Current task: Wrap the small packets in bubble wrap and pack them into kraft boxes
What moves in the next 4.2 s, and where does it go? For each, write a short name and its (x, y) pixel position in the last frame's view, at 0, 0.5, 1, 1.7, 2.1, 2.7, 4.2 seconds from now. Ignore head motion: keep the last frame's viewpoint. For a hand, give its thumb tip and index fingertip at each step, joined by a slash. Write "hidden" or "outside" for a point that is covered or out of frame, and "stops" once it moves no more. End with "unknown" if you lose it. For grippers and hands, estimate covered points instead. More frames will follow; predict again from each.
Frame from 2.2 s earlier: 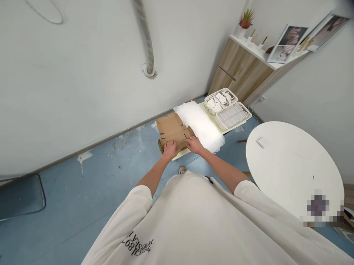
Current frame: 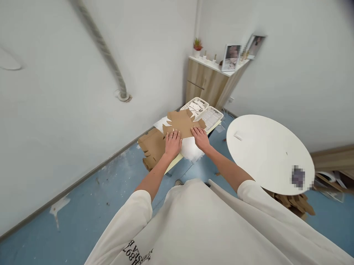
kraft cardboard mailer box: (182, 124) (248, 130) (282, 148) (274, 143) (270, 142) (272, 141) (273, 139)
left hand: (181, 141)/(181, 131) (234, 144)/(234, 137) (261, 158)/(260, 153) (256, 155)/(256, 153) (250, 155)/(252, 153) (255, 154)/(256, 153) (255, 155)/(262, 152)
right hand: (196, 137)/(191, 128) (247, 147)/(244, 137) (273, 165)/(270, 156) (266, 164)/(264, 160) (263, 163)/(262, 159) (264, 160)/(263, 161) (274, 150)/(272, 149)

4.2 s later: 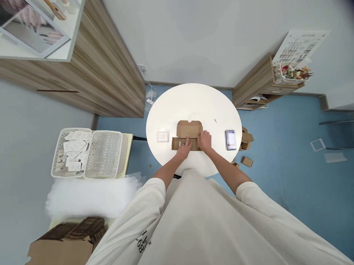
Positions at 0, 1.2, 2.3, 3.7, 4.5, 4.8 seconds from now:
left hand: (187, 153)/(193, 142) (174, 149)/(174, 140) (180, 147)/(183, 143) (184, 153)/(186, 139) (182, 150)/(186, 140) (182, 150)/(186, 140)
right hand: (200, 137)/(200, 135) (191, 151)/(195, 136) (191, 152)/(194, 136) (192, 152)/(194, 136) (205, 150)/(204, 141) (202, 148)/(200, 140)

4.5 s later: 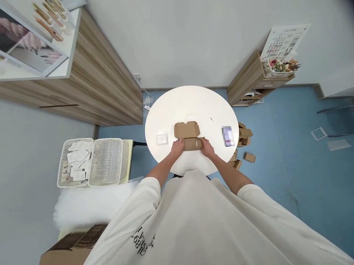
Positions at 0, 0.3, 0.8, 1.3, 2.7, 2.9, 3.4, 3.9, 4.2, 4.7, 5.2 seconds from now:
small bubble-wrapped packet: (162, 138) (162, 138) (162, 138) (162, 138) (162, 138) (162, 139) (163, 139) (178, 140) (188, 144) stops
left hand: (181, 150)/(184, 140) (181, 151)/(184, 140) (180, 151)/(184, 140) (181, 151)/(184, 139) (176, 143)/(176, 138) (161, 139)/(157, 136) (162, 140)/(159, 139) (174, 142)/(174, 138) (184, 144)/(186, 141) (181, 139)/(181, 135) (174, 134)/(176, 135)
right hand: (203, 148)/(201, 139) (200, 146)/(197, 139) (197, 146)/(196, 140) (198, 147)/(196, 147) (194, 149)/(192, 139) (194, 149)/(192, 139) (194, 150)/(192, 139) (194, 150)/(192, 139) (195, 149)/(193, 139) (195, 149)/(192, 137) (196, 141)/(197, 134)

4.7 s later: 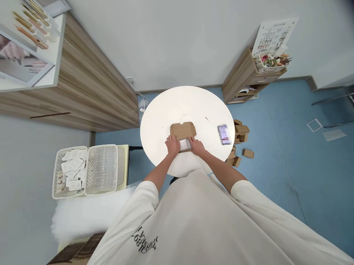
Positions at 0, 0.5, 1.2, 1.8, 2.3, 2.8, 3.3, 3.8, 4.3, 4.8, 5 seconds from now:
kraft cardboard mailer box: (184, 136) (183, 137) (183, 138) (183, 140) (182, 143) (182, 147) (182, 144) (183, 140) stops
left hand: (177, 140)/(177, 137) (170, 136)/(172, 137) (172, 130)/(176, 135) (166, 129)/(174, 134) (175, 143)/(174, 141) (174, 157)/(177, 148) (177, 156)/(174, 143) (174, 142)/(173, 137) stops
right hand: (192, 150)/(188, 138) (192, 142)/(192, 135) (190, 131)/(187, 132) (199, 127)/(191, 131) (192, 140)/(190, 140) (192, 155)/(190, 147) (191, 154)/(190, 143) (193, 142)/(192, 136) stops

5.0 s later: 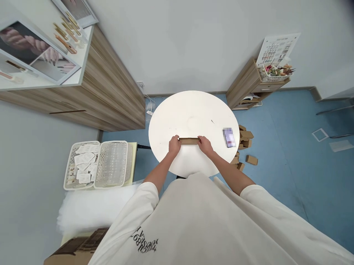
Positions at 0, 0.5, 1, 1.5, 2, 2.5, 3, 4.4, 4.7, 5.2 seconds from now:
kraft cardboard mailer box: (189, 141) (190, 141) (188, 142) (186, 142) (185, 146) (180, 154) (189, 154) (347, 146) (347, 146) hidden
left hand: (180, 141)/(180, 138) (180, 141)/(182, 139) (180, 150)/(180, 137) (182, 149)/(182, 142) (180, 156)/(182, 147) (182, 158)/(183, 151) (187, 158)/(187, 151) (256, 145)/(255, 137) (251, 145)/(250, 138) (239, 146)/(238, 140)
right hand: (199, 142)/(197, 138) (199, 142)/(197, 138) (194, 148)/(198, 137) (195, 147)/(195, 143) (196, 153)/(195, 147) (194, 157)/(194, 151) (197, 155)/(199, 148) (268, 152)/(267, 146) (263, 152)/(261, 147) (251, 148)/(248, 143)

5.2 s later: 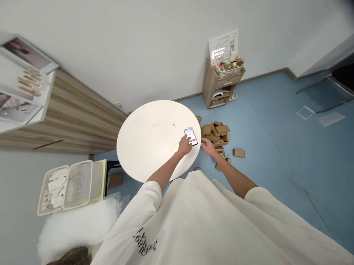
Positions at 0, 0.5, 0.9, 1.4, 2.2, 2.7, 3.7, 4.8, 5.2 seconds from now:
small clear plastic packet: hidden hidden hidden hidden hidden hidden hidden (146, 156) (156, 156)
left hand: (191, 144)/(191, 138) (165, 155)/(165, 148) (136, 167)/(137, 160) (117, 178)/(118, 171) (84, 183)/(86, 176) (83, 178)/(85, 169) (82, 182)/(85, 171) (139, 164)/(141, 157) (155, 162)/(155, 155)
right hand: (202, 143)/(201, 139) (176, 150)/(175, 145) (149, 161)/(149, 155) (130, 168)/(129, 164) (96, 177)/(96, 174) (86, 170)/(88, 166) (80, 169)/(83, 167) (150, 156)/(150, 155) (161, 157)/(159, 155)

